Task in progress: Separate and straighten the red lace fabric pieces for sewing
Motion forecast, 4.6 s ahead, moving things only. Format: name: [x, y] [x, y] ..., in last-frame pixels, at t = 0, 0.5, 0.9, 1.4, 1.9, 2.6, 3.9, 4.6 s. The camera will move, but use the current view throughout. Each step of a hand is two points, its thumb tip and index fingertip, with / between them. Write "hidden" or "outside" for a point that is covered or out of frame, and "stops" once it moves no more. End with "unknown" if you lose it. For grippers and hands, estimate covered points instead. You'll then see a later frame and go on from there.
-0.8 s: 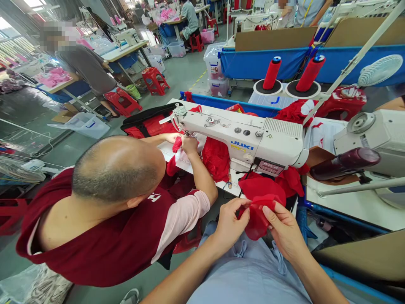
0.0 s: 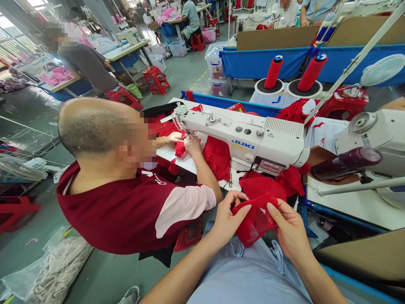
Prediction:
sheer red fabric piece: [255, 219] [255, 204] [254, 220] [257, 225] [259, 229] [258, 221] [253, 230] [257, 226]
left hand: [246, 202]/[245, 201] [246, 204]/[247, 212] [243, 205]/[238, 212] [249, 211]/[241, 221] [239, 202]/[230, 215] [243, 201]/[236, 211] [252, 226]/[248, 220] [245, 216]/[240, 221]
right hand: [267, 205]/[265, 204] [265, 207]/[258, 199] [268, 204]/[268, 207] [270, 214]/[274, 218] [284, 222]/[289, 240] [289, 208]/[290, 220] [251, 220]/[254, 225] [262, 214]/[263, 225]

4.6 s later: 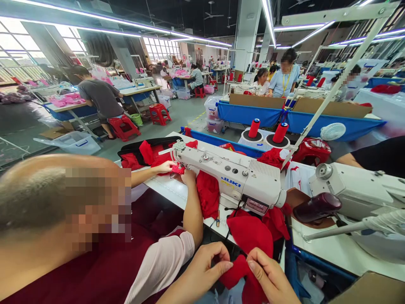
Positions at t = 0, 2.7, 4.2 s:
right hand: [247, 259]/[250, 275] [241, 260]/[249, 262] [253, 252]/[247, 257]

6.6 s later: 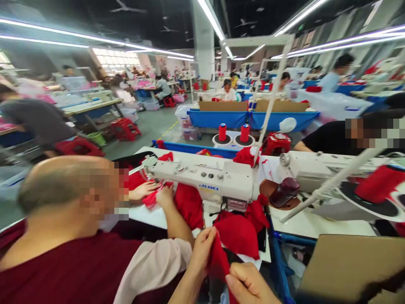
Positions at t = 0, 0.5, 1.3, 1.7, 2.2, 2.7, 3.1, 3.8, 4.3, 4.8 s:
sheer red fabric piece: [220, 263] outside [229, 255] [230, 251] [229, 251] [222, 253] [219, 254] [225, 273] [219, 277] [229, 266]
left hand: [218, 229]/[216, 240] [230, 270]/[223, 287] [214, 246]/[214, 245] [216, 239]/[217, 243] [220, 239]/[221, 243] [216, 229]/[220, 244] [220, 229]/[220, 243] [216, 241]/[222, 247] [207, 233]/[213, 247] [209, 243]/[218, 244]
right hand: [224, 277]/[241, 292] [227, 275]/[227, 265] [240, 246]/[242, 254] [240, 246]/[239, 251] [236, 248]/[238, 258] [223, 255]/[235, 271] [218, 266]/[228, 281] [226, 261]/[237, 279] [217, 277]/[232, 292] [237, 250]/[245, 269]

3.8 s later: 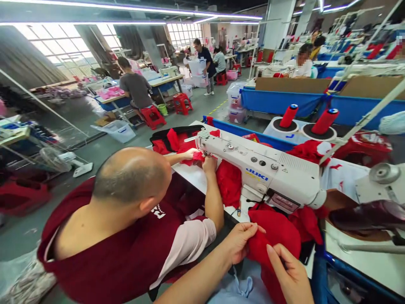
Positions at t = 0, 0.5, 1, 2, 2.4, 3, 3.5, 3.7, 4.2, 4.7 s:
sheer red fabric piece: [263, 255] [256, 255] [271, 253] [266, 245] [270, 245] [264, 246] [266, 248] [268, 254] [264, 250] [260, 246]
left hand: [260, 224]/[262, 231] [250, 212]/[252, 227] [253, 223]/[260, 228] [268, 232]/[271, 239] [263, 229]/[261, 242] [258, 224]/[265, 229] [262, 245]/[264, 241] [271, 249]/[265, 251] [265, 240]/[268, 246] [262, 238]/[267, 245]
right hand: [268, 247]/[275, 268] [256, 254]/[267, 275] [285, 245]/[287, 265] [262, 249]/[265, 238] [282, 233]/[276, 231] [267, 244]/[264, 235] [275, 228]/[270, 235] [268, 227]/[266, 235] [271, 225]/[270, 222] [260, 235]/[254, 234]

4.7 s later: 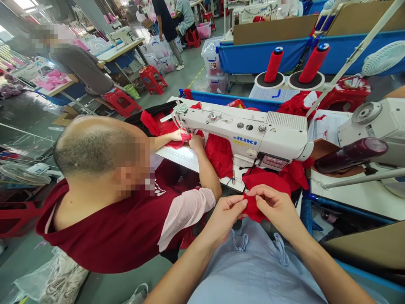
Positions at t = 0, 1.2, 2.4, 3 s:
sheer red fabric piece: [252, 207] [249, 205] [243, 191] [255, 209]
left hand: [252, 200]/[259, 204] [250, 199]/[258, 202] [232, 190]/[236, 184] [248, 219]/[250, 209]
right hand: [251, 197]/[246, 197] [251, 196]/[249, 199] [261, 192]/[258, 180] [261, 186]/[258, 198]

